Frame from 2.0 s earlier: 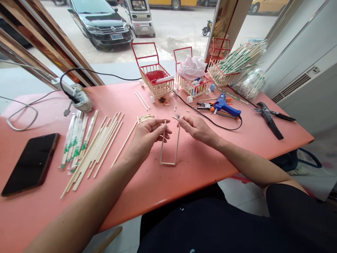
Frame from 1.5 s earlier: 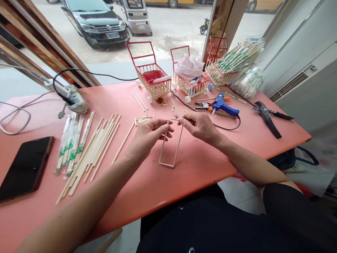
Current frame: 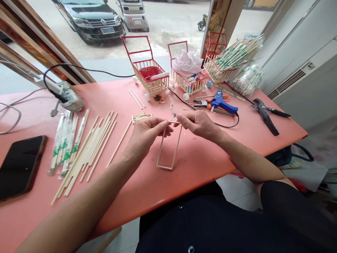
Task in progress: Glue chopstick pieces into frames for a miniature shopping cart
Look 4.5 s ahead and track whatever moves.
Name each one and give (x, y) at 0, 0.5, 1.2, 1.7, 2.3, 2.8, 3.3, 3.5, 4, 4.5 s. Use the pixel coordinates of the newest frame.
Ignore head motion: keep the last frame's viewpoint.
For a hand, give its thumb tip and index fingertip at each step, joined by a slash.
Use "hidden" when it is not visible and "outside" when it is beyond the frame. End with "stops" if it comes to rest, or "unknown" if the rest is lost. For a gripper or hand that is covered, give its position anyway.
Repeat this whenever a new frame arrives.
U-shaped chopstick frame: (169, 150) (168, 150) (168, 149) (168, 149) (170, 152) (167, 146) (166, 142) (166, 140) (163, 136) (164, 136)
short chopstick crosspiece: (175, 122) (177, 123) (174, 122) (174, 122) (180, 119) (182, 136) stops
blue hot glue gun: (220, 103) (220, 103) (220, 103) (220, 103) (220, 103) (219, 102) (219, 100) (223, 95) (201, 90) (194, 98)
left hand: (173, 120)/(172, 126) (171, 121)/(169, 126) (169, 122)/(168, 126) (170, 120)/(169, 127) (175, 134)/(167, 125) (169, 126)/(164, 128) (165, 122)/(161, 124) (163, 121)/(161, 123) stops
right hand: (174, 116)/(174, 128) (177, 109)/(178, 129) (178, 122)/(179, 131) (177, 123)/(180, 132) (185, 120)/(186, 127) (211, 102)/(212, 99) (223, 107)/(225, 100) (227, 102)/(230, 95) (206, 97)/(201, 109) (200, 106)/(194, 116)

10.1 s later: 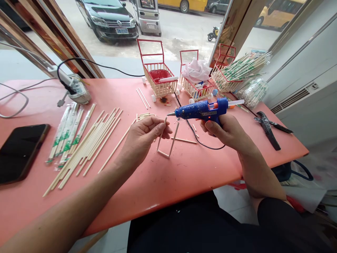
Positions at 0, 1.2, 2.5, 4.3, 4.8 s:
U-shaped chopstick frame: (168, 139) (169, 145) (163, 145) (167, 140) (168, 140)
blue hot glue gun: (205, 110) (202, 116) (201, 117) hidden (227, 113)
right hand: (204, 121)/(204, 126) (198, 127)/(202, 129) (195, 128)/(201, 128) unknown

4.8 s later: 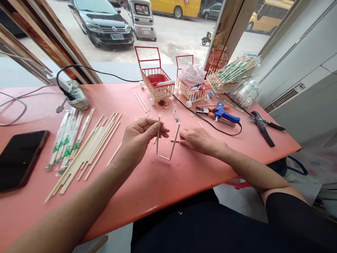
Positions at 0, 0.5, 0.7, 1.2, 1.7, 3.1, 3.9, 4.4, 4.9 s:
short chopstick crosspiece: (179, 141) (177, 112) (172, 116) (170, 119) stops
right hand: (181, 141)/(183, 141) (184, 115)/(186, 119) (180, 118)/(182, 125) (179, 119)/(181, 125) (179, 118)/(180, 125) (180, 119)/(183, 128) stops

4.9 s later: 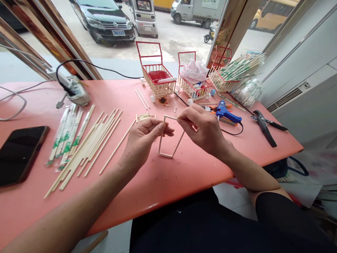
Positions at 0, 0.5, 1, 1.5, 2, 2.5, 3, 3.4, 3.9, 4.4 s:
U-shaped chopstick frame: (171, 139) (170, 139) (170, 139) (170, 139) (171, 138) (171, 138) (171, 138) (171, 138) (171, 138) (176, 128)
short chopstick crosspiece: (172, 117) (171, 118) (171, 117) (172, 116) (174, 115) (173, 115) (174, 114) (173, 115) (173, 116) (174, 106)
left hand: (170, 122)/(168, 126) (169, 124)/(166, 125) (170, 123)/(167, 126) (149, 109)/(158, 119) (167, 122)/(165, 126) (167, 125)/(168, 127) (167, 124)/(169, 128) (168, 125)/(168, 129) (168, 126)/(167, 130) (171, 117)/(169, 118)
right hand: (181, 117)/(183, 127) (180, 118)/(182, 127) (180, 117)/(182, 126) (179, 116)/(182, 124) (180, 116)/(182, 122) (180, 114)/(182, 122) (180, 115)/(182, 121) (181, 115)/(183, 123) (180, 115)/(183, 124) (180, 106)/(182, 115)

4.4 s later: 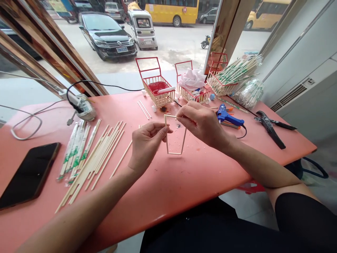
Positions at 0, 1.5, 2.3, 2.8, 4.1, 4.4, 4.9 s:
left hand: (170, 127)/(169, 128) (166, 128)/(166, 127) (166, 130)/(159, 119) (166, 130)/(160, 119) (166, 129)/(162, 123) (166, 129)/(164, 124) (166, 130)/(165, 125)
right hand: (178, 115)/(181, 124) (173, 114)/(176, 123) (174, 115)/(173, 121) stops

